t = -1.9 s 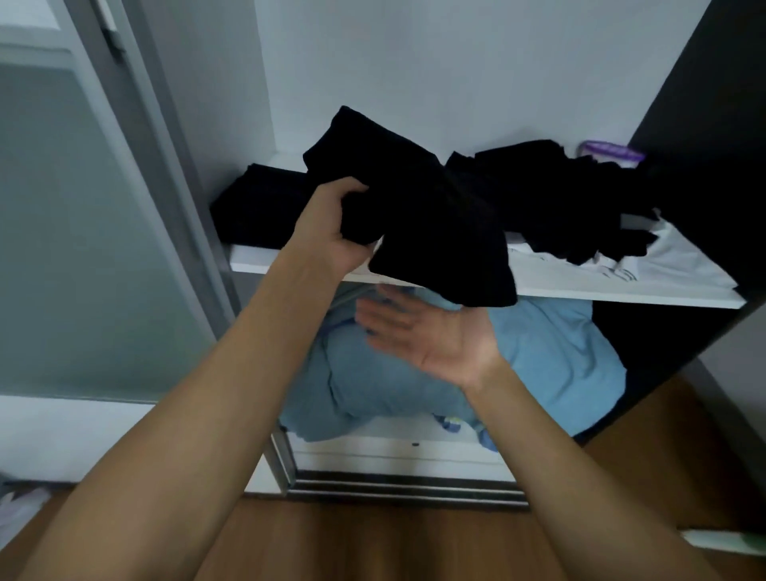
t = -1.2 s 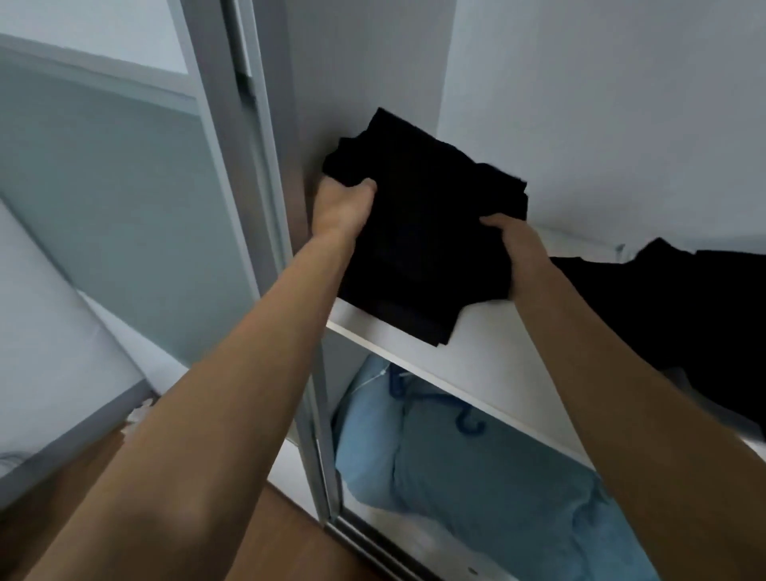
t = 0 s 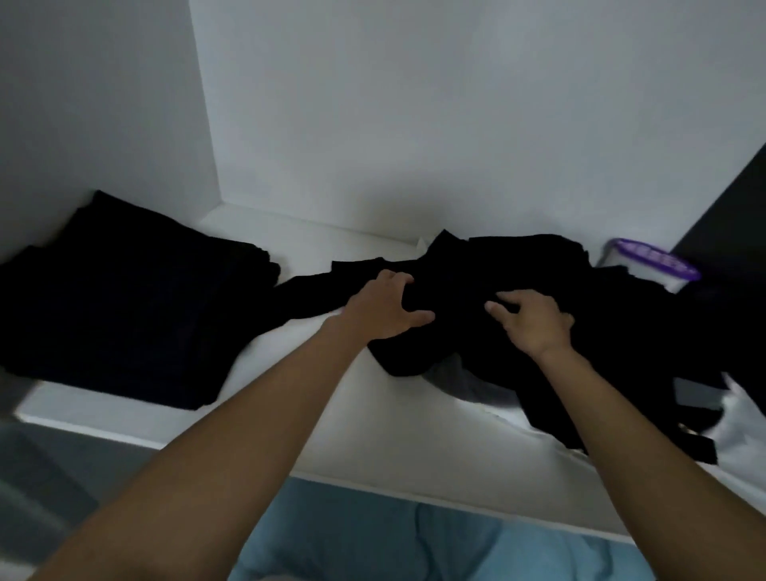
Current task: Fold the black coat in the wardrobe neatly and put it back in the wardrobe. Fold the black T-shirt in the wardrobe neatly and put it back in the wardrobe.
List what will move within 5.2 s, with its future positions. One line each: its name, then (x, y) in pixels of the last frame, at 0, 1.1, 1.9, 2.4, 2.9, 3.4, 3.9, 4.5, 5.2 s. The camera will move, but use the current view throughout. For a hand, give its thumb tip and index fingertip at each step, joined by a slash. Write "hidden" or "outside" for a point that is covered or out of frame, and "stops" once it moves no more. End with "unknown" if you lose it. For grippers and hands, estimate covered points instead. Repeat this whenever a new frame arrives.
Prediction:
black long-sleeved T-shirt: (479, 294) (496, 340) (433, 500) outside outside outside outside outside outside
left hand: (431, 316)/(407, 278) (415, 366)/(434, 349) (359, 521)/(372, 518) outside outside outside unknown
right hand: (487, 302)/(496, 297) (440, 460)/(417, 459) outside outside outside outside unknown

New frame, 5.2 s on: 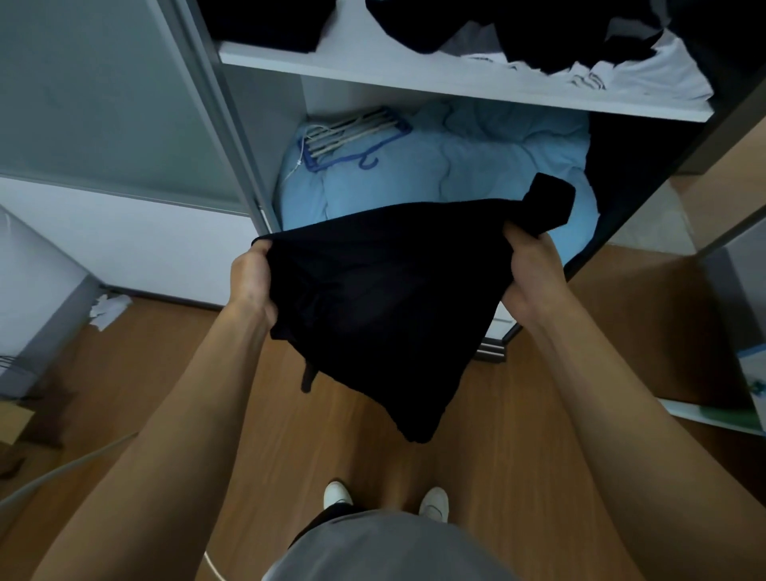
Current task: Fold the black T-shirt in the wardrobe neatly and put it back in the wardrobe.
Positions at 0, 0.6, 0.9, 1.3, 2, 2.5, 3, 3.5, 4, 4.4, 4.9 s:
black long-sleeved T-shirt: (395, 300) (407, 250) (384, 264) (403, 305) (396, 308) (371, 318) (400, 342) (397, 342) (403, 331) (407, 318) (415, 327)
left hand: (282, 245)/(298, 243) (411, 240)/(408, 226) (361, 117)/(370, 137) (362, 359)/(368, 291) (389, 221)/(403, 224) (381, 250)/(385, 245) (335, 283)/(334, 297) (333, 308)/(312, 312) (322, 262)/(334, 265) (315, 213)/(332, 229) (376, 274)/(372, 297)
right hand: (490, 225)/(480, 221) (431, 138)/(419, 134) (401, 339)/(409, 341) (429, 213)/(421, 231) (413, 274)/(415, 258) (418, 251)/(408, 263) (425, 261)/(442, 289) (461, 279)/(494, 297) (489, 274)/(482, 277) (478, 291)/(476, 286) (487, 287)/(482, 297)

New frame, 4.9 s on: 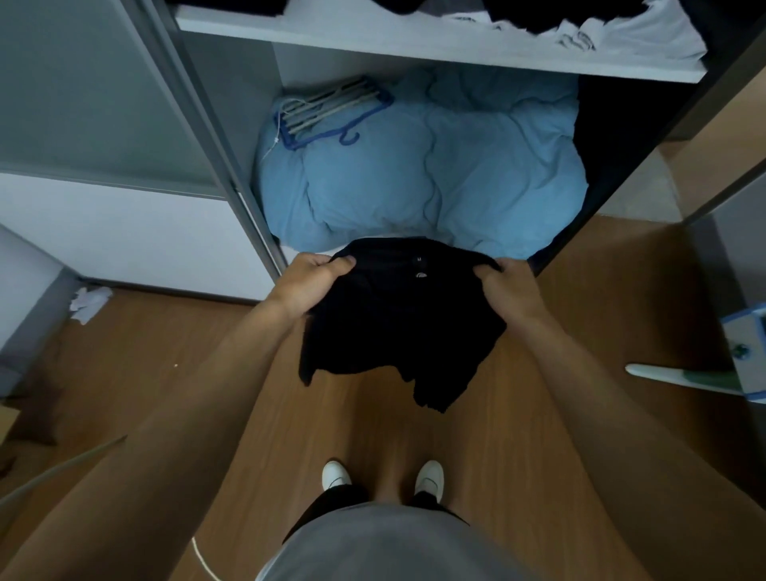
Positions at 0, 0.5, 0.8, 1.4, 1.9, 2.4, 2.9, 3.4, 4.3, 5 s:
black long-sleeved T-shirt: (401, 311) (393, 367) (394, 352) (386, 358) (380, 371) (396, 350) (370, 350) (357, 346) (403, 305) (427, 301)
left hand: (358, 258)/(355, 282) (409, 272)/(418, 280) (402, 296)/(413, 297) (401, 291)/(395, 285) (377, 302)/(369, 299) (361, 314)/(360, 329) (378, 303)/(396, 304) (362, 286)/(385, 281) (354, 297)/(365, 302) (383, 322)/(361, 323)
right hand: (474, 267)/(470, 277) (408, 296)/(403, 294) (430, 314)/(409, 290) (405, 299)/(408, 285) (389, 286)/(385, 280) (426, 298)/(409, 289) (409, 304)/(423, 309) (381, 289)/(405, 301) (396, 240)/(437, 246) (441, 228)/(463, 231)

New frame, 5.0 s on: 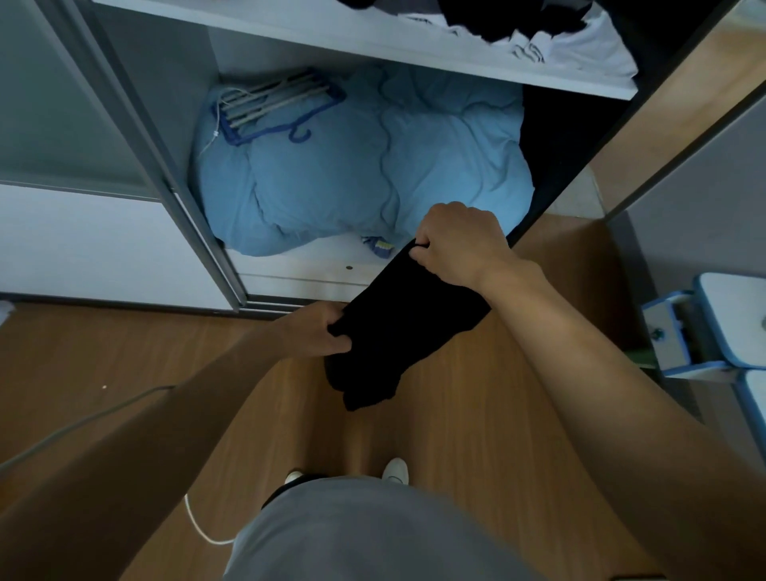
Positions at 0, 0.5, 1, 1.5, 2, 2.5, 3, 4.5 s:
black long-sleeved T-shirt: (401, 317) (383, 331) (369, 331) (357, 349) (370, 383) (362, 378) (381, 377) (347, 345)
left hand: (354, 340)/(332, 343) (299, 298)/(295, 319) (264, 355)/(227, 358) (225, 339)/(224, 339) (242, 333)/(251, 322) (319, 348)/(308, 343) (321, 333)/(333, 323) (304, 279)/(318, 287)
right hand: (413, 242)/(438, 248) (434, 266)/(438, 256) (425, 265)/(396, 255) (369, 274)/(389, 290) (335, 356)/(327, 367) (322, 333)/(327, 341) (328, 349)/(333, 353) (382, 328)/(380, 326)

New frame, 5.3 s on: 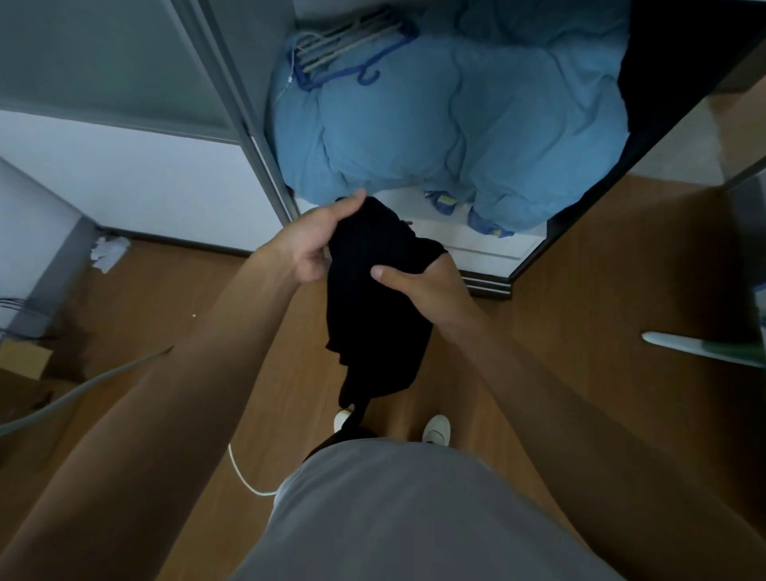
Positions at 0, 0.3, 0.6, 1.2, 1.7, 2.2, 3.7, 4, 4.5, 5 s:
black long-sleeved T-shirt: (377, 305) (395, 300) (406, 280) (405, 300) (417, 296) (397, 298) (383, 289) (343, 262) (317, 211) (337, 213)
left hand: (367, 192)/(381, 216) (372, 250)/(381, 262) (353, 222)/(375, 228) (360, 267)/(362, 267) (366, 233)/(386, 240) (346, 242)/(334, 231) (321, 256)/(326, 242) (279, 229)/(283, 205) (240, 117)/(250, 105) (270, 114)/(290, 120)
right hand: (370, 269)/(378, 244) (395, 246)/(400, 242) (443, 225)/(442, 225) (425, 264)/(418, 257) (456, 237)/(451, 236) (465, 269)/(460, 234) (405, 245)/(412, 249) (389, 234)/(390, 243) (395, 167)/(374, 165) (387, 211)/(376, 207)

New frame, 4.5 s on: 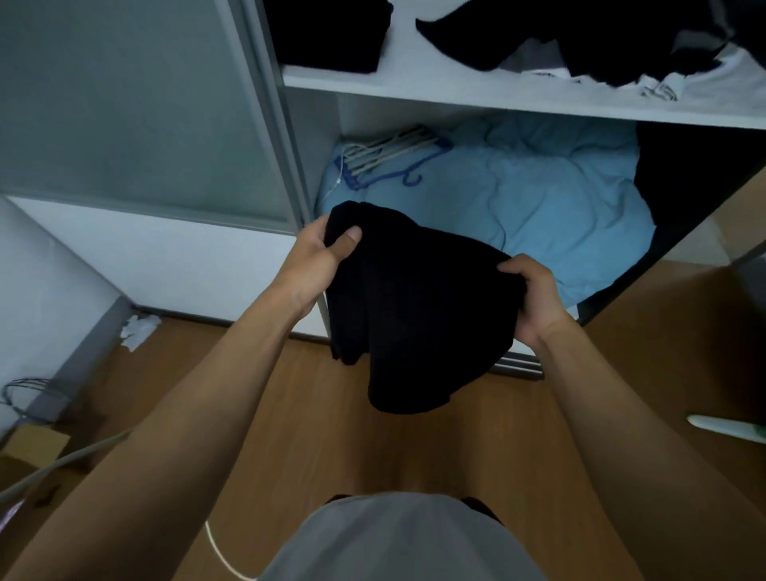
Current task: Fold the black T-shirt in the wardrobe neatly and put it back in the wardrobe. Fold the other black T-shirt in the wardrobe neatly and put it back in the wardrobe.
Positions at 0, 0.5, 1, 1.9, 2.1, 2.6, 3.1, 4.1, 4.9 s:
black long-sleeved T-shirt: (419, 305) (439, 304) (418, 368) (400, 208) (411, 104) outside outside outside outside
left hand: (359, 226)/(366, 216) (377, 222)/(390, 226) (368, 355)/(383, 342) (353, 217)/(363, 203) (345, 115)/(351, 123) outside outside (335, 6)/(309, 7) (503, 32)/(491, 29)
right hand: (492, 267)/(471, 265) (486, 306)/(464, 300) (474, 304)/(457, 313) (487, 161)/(474, 169) (491, 76)/(478, 82) outside outside outside (568, 33)/(584, 18)

